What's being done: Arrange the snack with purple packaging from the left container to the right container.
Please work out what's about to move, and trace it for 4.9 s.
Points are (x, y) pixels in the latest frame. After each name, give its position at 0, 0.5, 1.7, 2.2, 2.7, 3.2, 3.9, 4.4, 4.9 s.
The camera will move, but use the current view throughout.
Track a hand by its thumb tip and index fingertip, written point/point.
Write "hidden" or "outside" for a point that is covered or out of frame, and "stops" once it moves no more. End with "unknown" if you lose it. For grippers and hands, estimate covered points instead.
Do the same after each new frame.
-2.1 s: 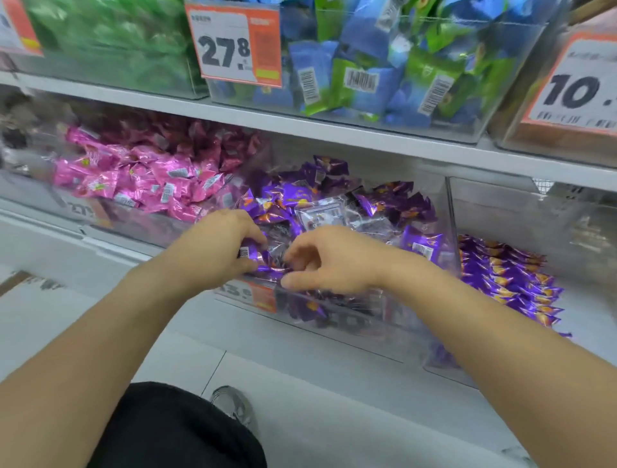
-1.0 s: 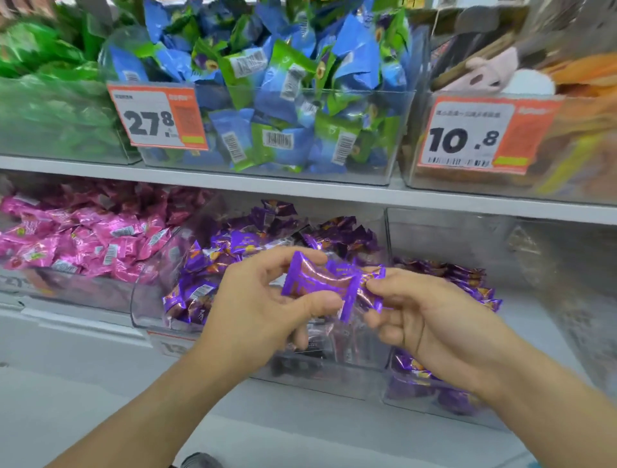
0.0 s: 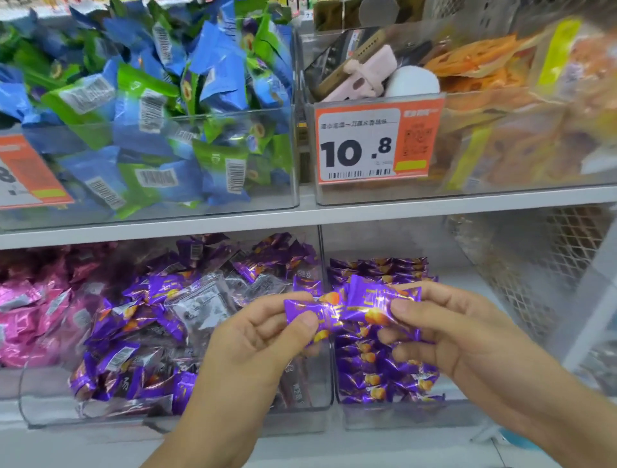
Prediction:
purple snack packet: (316, 311) (430, 306) (497, 352) (458, 364) (469, 381) (459, 385) (459, 385) (462, 391) (462, 392)
purple snack packet: (378, 302) (463, 307) (517, 340) (460, 350) (470, 365) (462, 368) stops
left hand: (326, 326)/(320, 307) (451, 324)/(429, 297) (499, 367)/(484, 334) (356, 356)/(341, 293) (356, 348)/(339, 288) (355, 347)/(340, 290) (355, 348)/(341, 292) stops
right hand: (380, 322)/(379, 313) (459, 330)/(458, 318) (496, 390)/(483, 339) (468, 383)/(451, 349) (476, 395)/(463, 363) (466, 394)/(454, 361) (472, 398)/(466, 351) (465, 369)/(453, 349) (478, 392)/(474, 356)

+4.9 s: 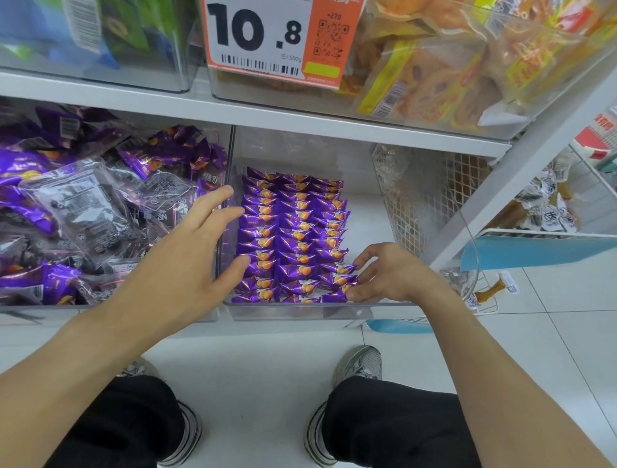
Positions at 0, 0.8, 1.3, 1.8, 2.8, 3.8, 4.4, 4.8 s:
purple snack packet: hidden hidden hidden outside (39, 161) (304, 224) (324, 222) (308, 230)
purple snack packet: hidden hidden hidden (144, 160) (157, 203) (356, 223) (359, 227) (363, 239)
left hand: (248, 258)/(242, 208) (243, 257)/(238, 204) (100, 257)/(97, 221) (16, 217)/(5, 191) (23, 169)/(16, 154) (298, 228)/(310, 218) (308, 217)/(319, 211) (306, 230)/(321, 214)
right hand: (348, 298)/(355, 272) (350, 276)/(367, 263) (124, 241)/(130, 231) (149, 182)/(137, 133) (130, 240)/(202, 225) (360, 232)/(349, 210) (355, 245)/(353, 222) (363, 241)/(350, 192)

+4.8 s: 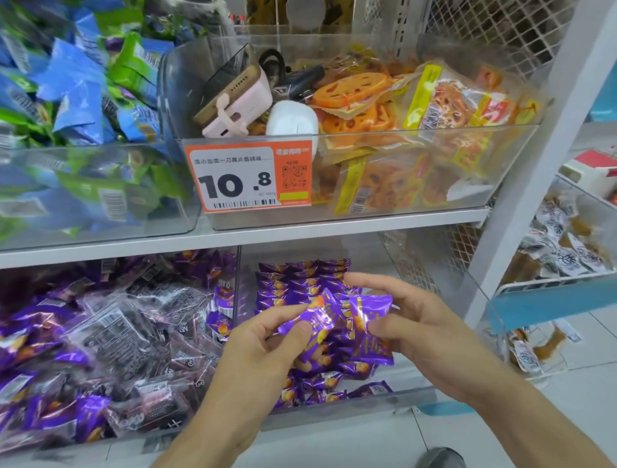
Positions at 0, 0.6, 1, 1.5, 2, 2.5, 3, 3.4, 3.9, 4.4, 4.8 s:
purple snack packet: (311, 326) (315, 329) (334, 336) (352, 349) (375, 257) (365, 267) (367, 266) (366, 266) (362, 271) (367, 274) (369, 266)
purple snack packet: (366, 326) (340, 333) (373, 335) (374, 354) (382, 254) (367, 262) (371, 260) (370, 262) (360, 264) (350, 265) (350, 265)
left hand: (310, 325)/(321, 308) (319, 322)/(327, 317) (337, 350)/(339, 325) (343, 348)/(357, 325) (258, 321)/(253, 282) (252, 320)/(252, 289) (254, 320)/(256, 291) (255, 321)/(255, 294) (255, 319)/(255, 291) (245, 328)/(242, 293) (245, 324)/(242, 288)
right hand: (367, 329)/(344, 282) (349, 326)/(331, 311) (355, 351)/(351, 327) (354, 373)/(345, 333) (377, 266)/(377, 251) (360, 284)/(362, 257) (359, 277)/(370, 257) (360, 277)/(371, 256) (365, 264)/(365, 261) (366, 283)/(369, 268) (363, 271)/(363, 260)

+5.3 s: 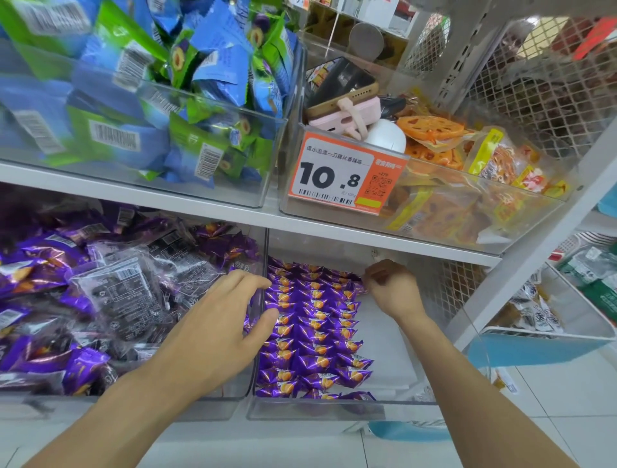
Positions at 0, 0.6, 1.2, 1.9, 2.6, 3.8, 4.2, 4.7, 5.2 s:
purple snack packet: hidden hidden hidden (272, 328) (326, 295) (329, 292) (323, 295) (344, 307) (363, 307)
purple snack packet: hidden (213, 245) (213, 257) (306, 310) (360, 287) (347, 313) (341, 307) (334, 288) (352, 290)
left hand: (277, 305)/(276, 277) (170, 314)/(165, 270) (174, 279)/(170, 266) (279, 322)/(268, 323) (321, 302)/(320, 293) (313, 305)/(303, 274) (311, 325)/(300, 278) (343, 330)/(326, 295) (357, 333)/(350, 298)
right hand: (366, 280)/(365, 279) (216, 262)/(205, 220) (202, 270)/(207, 242) (287, 321)/(282, 293) (371, 306)/(355, 285) (333, 329)/(329, 306) (333, 334)/(339, 300) (327, 333)/(346, 308) (351, 323)/(342, 297)

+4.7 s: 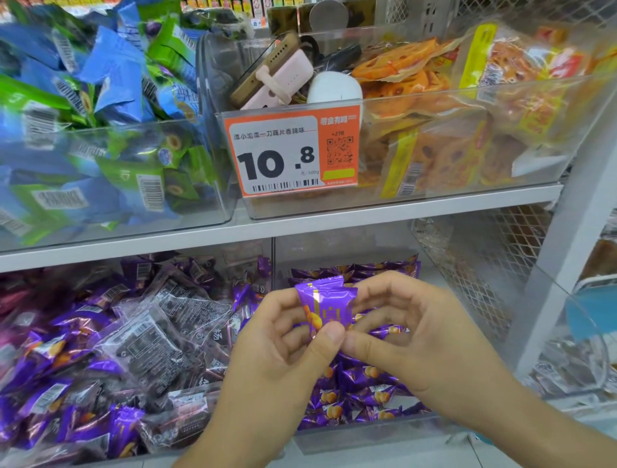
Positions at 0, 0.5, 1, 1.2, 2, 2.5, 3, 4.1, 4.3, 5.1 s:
purple snack packet: (326, 308) (347, 302) (352, 313) (382, 307) (418, 290) (419, 287) (413, 292) stops
purple snack packet: (328, 287) (349, 283) (354, 293) (385, 286) (419, 280) (420, 278) (413, 278) hidden hidden hidden
purple snack packet: hidden hidden hidden hidden hidden hidden hidden (39, 362) (21, 360) (13, 333)
purple snack packet: hidden hidden hidden hidden hidden hidden hidden (86, 335) (85, 336) (100, 334)
left hand: (347, 335)/(329, 296) (364, 334)/(352, 293) (372, 348)/(357, 300) (343, 321)/(322, 283) (293, 325)/(287, 289) (290, 327)/(287, 292) (289, 327)/(285, 291) (45, 368)/(46, 337) (24, 354)/(23, 333) (21, 324)/(26, 314)
right hand: (333, 343)/(345, 306) (355, 324)/(344, 294) (355, 326)/(345, 312) (375, 295)/(377, 292) (422, 304)/(416, 274) (416, 299)/(422, 274) (423, 287)/(427, 262) (76, 362)/(74, 312) (86, 355)/(93, 335) (67, 355)/(113, 326)

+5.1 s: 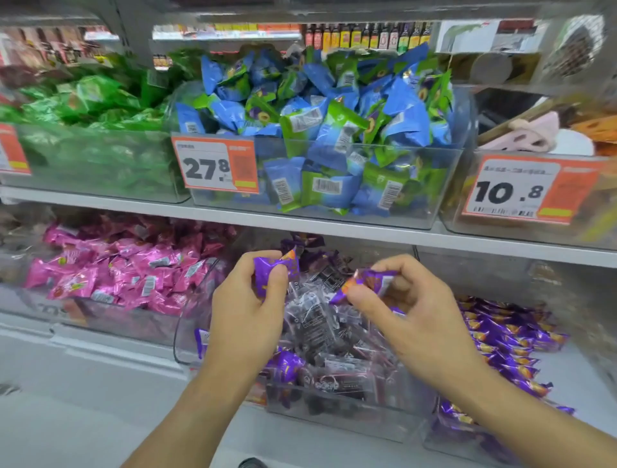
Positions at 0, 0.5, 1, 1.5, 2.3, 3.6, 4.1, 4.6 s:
purple snack packet: (276, 270) (450, 319) (557, 331) (533, 335) (530, 346) (585, 388) (559, 376) (563, 358)
purple snack packet: (363, 286) (524, 327) outside (599, 328) (606, 345) (602, 376) (578, 368) (559, 343)
left hand: (281, 265)/(285, 259) (478, 325)/(472, 323) (566, 314)/(567, 327) (541, 316)/(547, 333) (535, 320)/(531, 349) (585, 405)/(578, 358) (574, 394)/(544, 358) (453, 343)/(436, 294)
right hand: (349, 293)/(363, 283) (518, 328)/(510, 328) outside/(605, 307) (610, 358)/(586, 306) (606, 350)/(605, 317) outside/(589, 356) (557, 407)/(545, 362) (558, 375)/(558, 346)

